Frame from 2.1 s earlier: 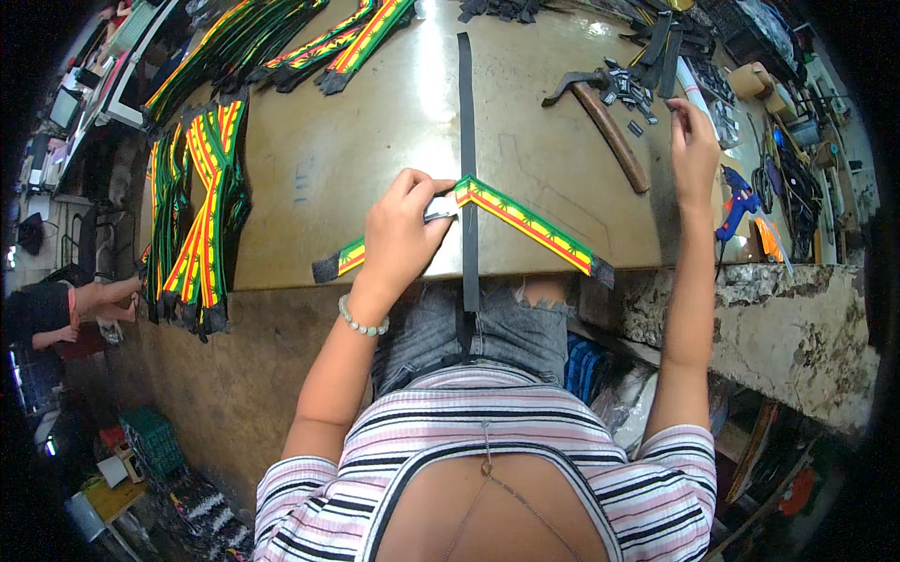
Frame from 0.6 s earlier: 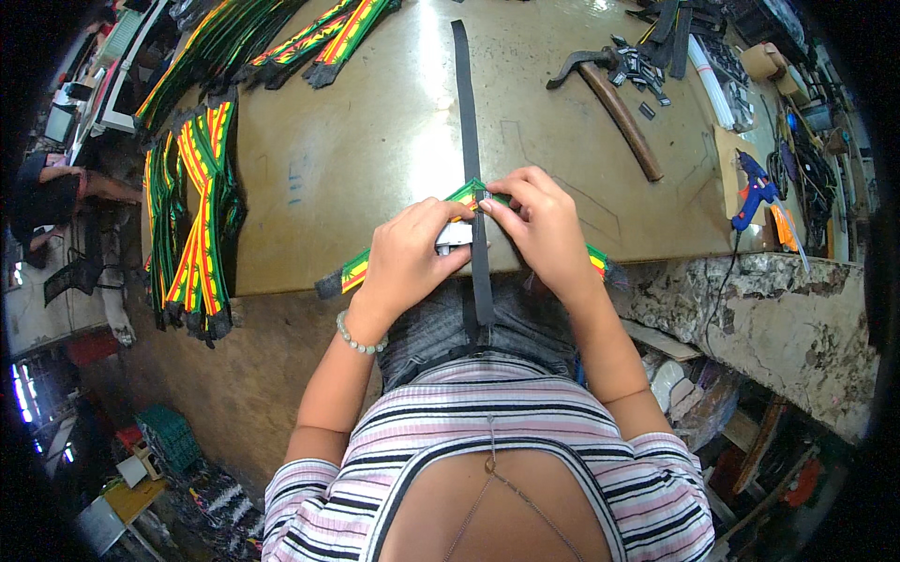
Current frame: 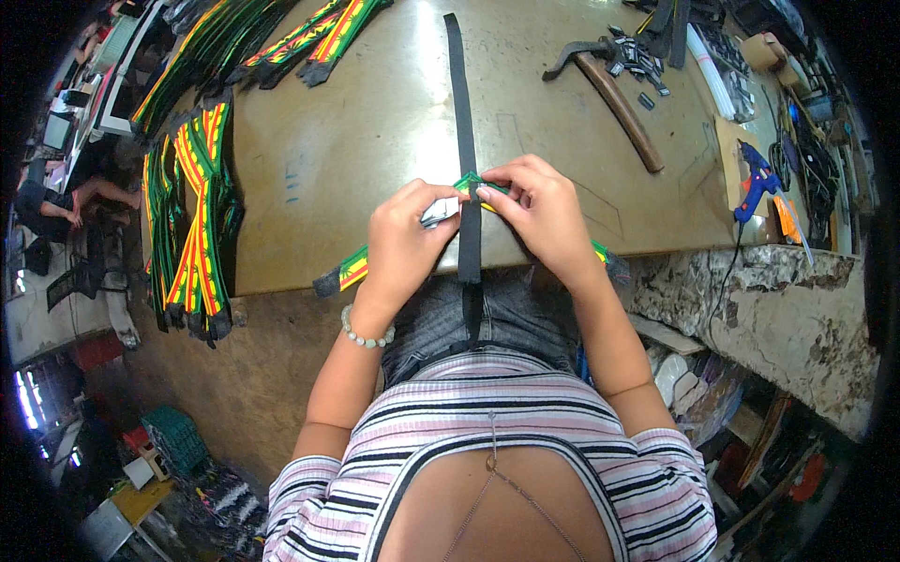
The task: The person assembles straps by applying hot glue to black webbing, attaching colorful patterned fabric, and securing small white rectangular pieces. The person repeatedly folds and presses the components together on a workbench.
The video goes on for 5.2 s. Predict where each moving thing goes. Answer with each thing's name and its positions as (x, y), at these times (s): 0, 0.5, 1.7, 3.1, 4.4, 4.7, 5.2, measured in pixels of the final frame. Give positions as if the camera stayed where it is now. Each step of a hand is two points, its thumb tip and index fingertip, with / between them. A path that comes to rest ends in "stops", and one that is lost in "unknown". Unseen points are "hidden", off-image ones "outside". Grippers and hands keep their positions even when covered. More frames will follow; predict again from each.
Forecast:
wooden-handled hammer: (612, 98) (612, 98) (612, 98) (618, 138) (618, 113) stops
bunch of white labels: (440, 212) (442, 198) (458, 207) (415, 209) (456, 199) (455, 181) (459, 178)
colorful V-shaped strap: (471, 185) (487, 204) (480, 189) (476, 192) (491, 171) (490, 179) (477, 182)
black webbing strip: (468, 166) (469, 147) (468, 142) (467, 135) (511, 108) (487, 99) (472, 180)
left hand: (461, 216)/(455, 196) (473, 199)/(452, 183) (470, 207)/(470, 170) (436, 201)/(428, 186) (468, 188)/(454, 175) (470, 182)/(453, 178) (464, 182)/(460, 162)
right hand: (486, 194)/(489, 180) (482, 193)/(483, 169) (524, 221)/(494, 197) (586, 151)/(584, 150) (490, 149)/(491, 180) (480, 136)/(469, 131) (492, 172)/(478, 146)

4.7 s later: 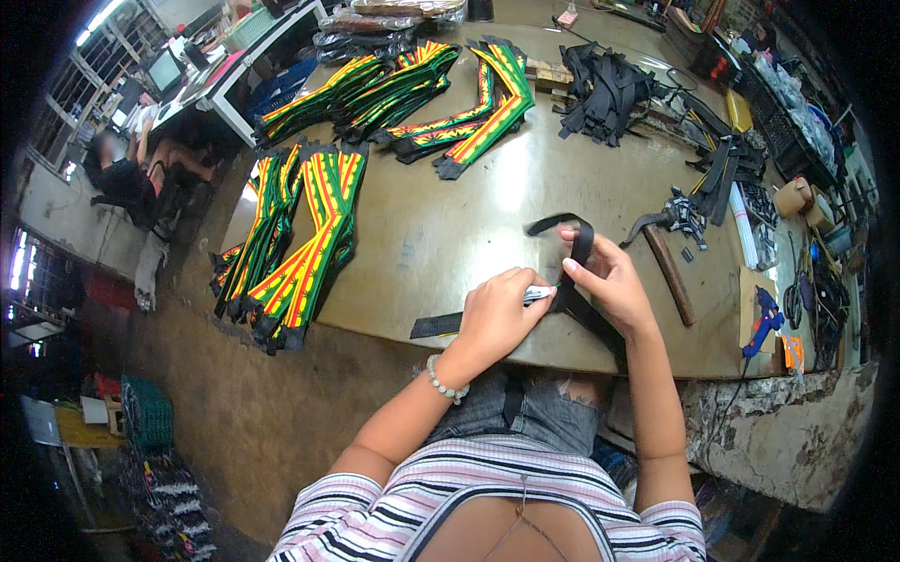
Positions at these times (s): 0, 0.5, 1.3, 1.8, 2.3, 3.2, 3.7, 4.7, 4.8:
blue hot glue gun: (766, 318) (766, 318) (766, 318) (772, 310) (624, 266) (675, 287) (763, 317) stops
bunch of white labels: (537, 294) (538, 292) (543, 299) (525, 307) (536, 308) (530, 301) (529, 312) (481, 307) (486, 305)
colorful V-shaped strap: (565, 298) (551, 298) (562, 291) (561, 287) (569, 283) stops
black webbing strip: (582, 239) (551, 295) (558, 326) stops
left hand: (548, 297)/(536, 291) (540, 296)/(543, 280) (533, 300)/(550, 281) (527, 306)/(535, 283) (536, 302)/(546, 288) (539, 295)/(543, 275) (530, 279)/(539, 251) (536, 331)/(540, 294) (534, 319)/(536, 292)
right hand: (567, 264)/(559, 258) (563, 293)/(558, 270) (558, 367)/(554, 352) (765, 300)/(771, 310) (617, 280)/(634, 249) (684, 304)/(689, 289) (681, 319)/(672, 319) (610, 315)/(602, 312) (621, 319)/(611, 313)

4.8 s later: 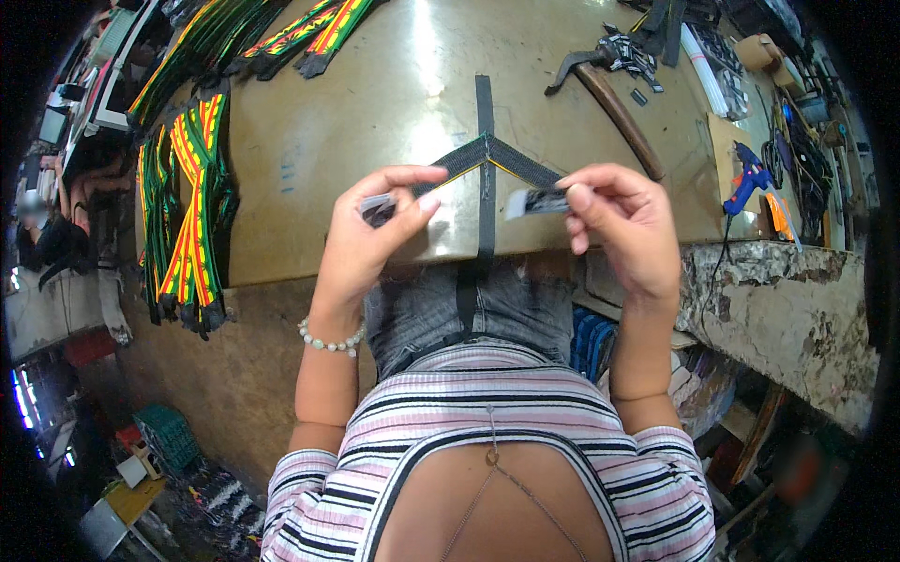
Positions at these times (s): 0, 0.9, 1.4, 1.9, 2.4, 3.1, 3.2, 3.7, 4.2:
wooden-handled hammer: (607, 103) (607, 103) (607, 103) (607, 103) (607, 103) (607, 103) (607, 103) (587, 128) (564, 157)
bunch of white labels: (377, 207) (430, 224) (435, 213) (458, 165) (463, 181) (468, 187) (470, 188) (489, 187) (440, 193)
colorful V-shaped strap: (487, 149) (487, 149) (487, 149) (483, 146) (497, 166) (495, 168) (497, 168) (502, 170) (494, 169)
black webbing strip: (487, 214) (487, 214) (487, 214) (487, 214) (486, 214) (519, 160) (519, 160) (487, 85) (484, 88)
white and black printed label: (536, 202) (496, 210) (499, 204) (481, 152) (486, 169) (481, 170) (482, 171) (479, 172) (475, 173)
left hand: (443, 207)/(440, 172) (490, 218)/(484, 209) (489, 208)/(482, 202) (470, 161)/(452, 154) (473, 178)/(463, 167) (473, 191)/(470, 170) (479, 188)/(471, 170) (489, 194)/(496, 155) (446, 185)/(449, 163)
right hand: (561, 185)/(547, 179) (509, 223)/(499, 207) (507, 206)/(501, 202) (488, 153)/(501, 153) (509, 266)/(498, 240) (509, 149)/(494, 142) (508, 148)/(494, 142) (550, 53)/(550, 37) (545, 180)/(559, 147)

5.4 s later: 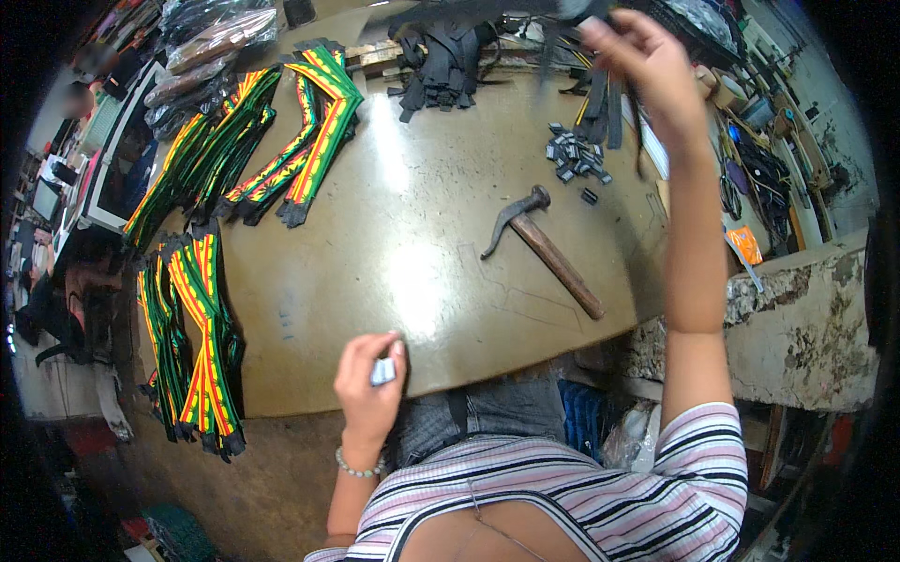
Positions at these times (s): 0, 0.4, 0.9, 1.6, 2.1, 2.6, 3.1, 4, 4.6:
blue hot glue gun: (704, 232) (704, 232) (704, 232) (704, 232) (704, 232) (704, 232) (704, 232) (500, 253) (478, 240)
bunch of white labels: (382, 371) (402, 371) (388, 344) (411, 338) (441, 388) (454, 380) (450, 392) stops
black webbing strip: hidden hidden (490, 123) (457, 173) (449, 286) (438, 254) (438, 265) (438, 264) (439, 256)
left hand: (397, 347)/(390, 335) (412, 347)/(405, 340) (408, 322)/(407, 310) (436, 318)/(445, 309) (465, 383)/(456, 377) (468, 374)/(461, 355) (465, 386)/(461, 360) stops
right hand: (592, 40)/(593, 19) (524, 89)/(517, 76) (489, 197)/(481, 197) (451, 237)/(447, 232) (445, 305)/(442, 302) (399, 151)/(405, 133) (712, 245)/(726, 257) (503, 270)/(516, 229) (509, 243)/(494, 220)

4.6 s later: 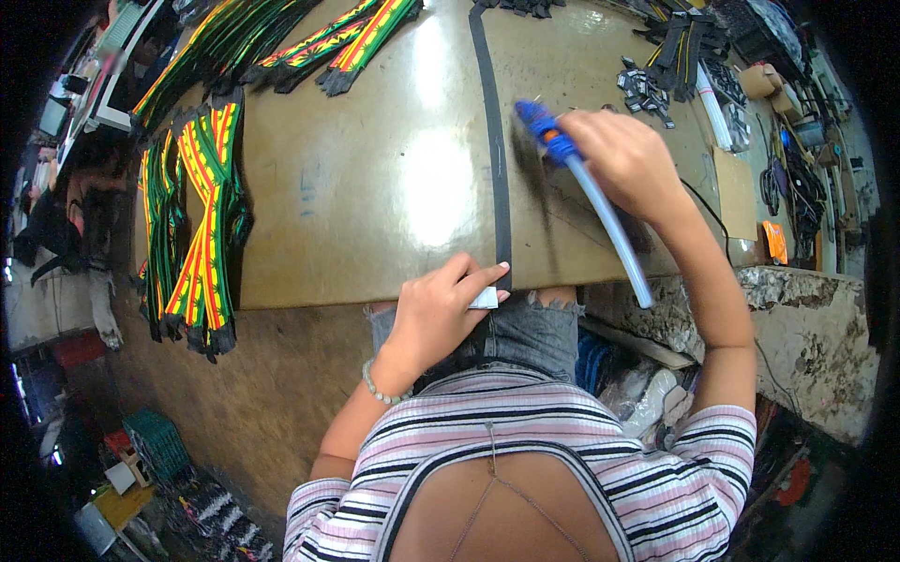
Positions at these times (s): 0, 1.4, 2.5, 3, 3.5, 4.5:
blue hot glue gun: (551, 135) (756, 203) (756, 203) (756, 203) (756, 203) (568, 133)
bunch of white labels: (484, 298) (359, 46) (437, 172) (446, 172) (471, 180) (468, 174)
black webbing strip: (496, 148) (504, 185) stops
colorful V-shaped strap: (394, 10) outside (493, 160) stops
left hand: (502, 300)/(502, 269) (372, 48)/(350, 45) (472, 166)/(442, 167) (475, 172)/(440, 169) (471, 189)/(487, 167) (475, 180)/(475, 159)
right hand: (575, 151)/(567, 122) (504, 68)/(483, 62) (509, 162)/(506, 141) (512, 169)/(510, 152) (535, 177)/(533, 153) (557, 146)/(579, 125)

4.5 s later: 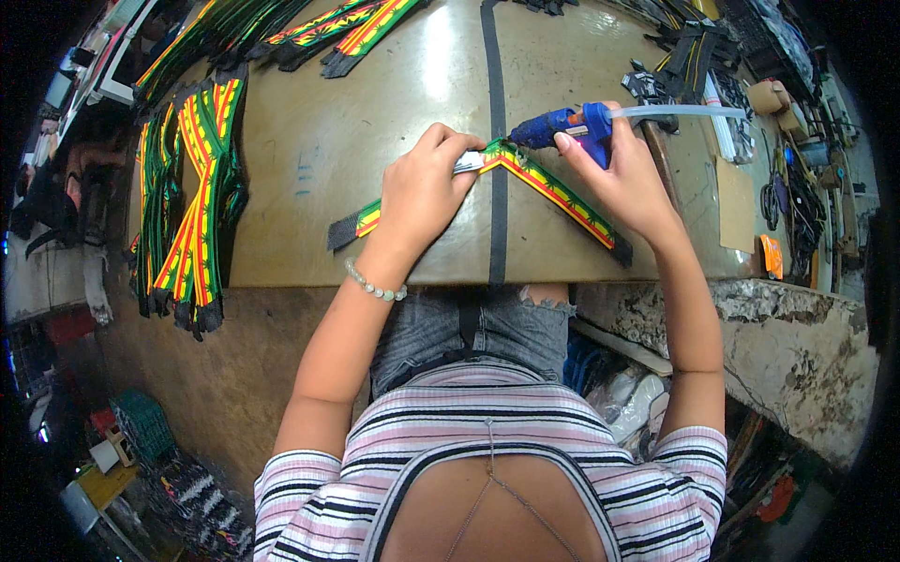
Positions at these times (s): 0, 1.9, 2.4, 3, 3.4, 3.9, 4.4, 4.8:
blue hot glue gun: (572, 128) (748, 215) stops
bunch of white labels: (468, 163) (451, 204) (432, 209) (444, 196) (461, 205) (466, 208) (478, 208) (475, 223)
black webbing strip: (499, 180) (499, 180) (499, 180) (499, 180) (497, 174) (496, 154) stops
colorful V-shaped strap: (499, 153) (493, 194) (494, 191) (494, 192) (497, 193) (506, 196) stops
small black tag: hidden (647, 180) (484, 201) (486, 198) (490, 196) hidden hidden hidden
left hand: (475, 170)/(477, 149) (467, 201)/(464, 187) (473, 208)/(454, 208) (476, 197)/(451, 193) (474, 208)/(475, 185) (482, 206)/(473, 189) (497, 208)/(489, 179) (487, 214)/(493, 177)
right hand: (560, 140)/(584, 122) (651, 185)/(650, 185) (532, 211)/(537, 197) (521, 270)/(514, 254) (504, 270)/(492, 246) (496, 172)/(496, 168) (498, 161)/(511, 158) (524, 228)/(508, 199)

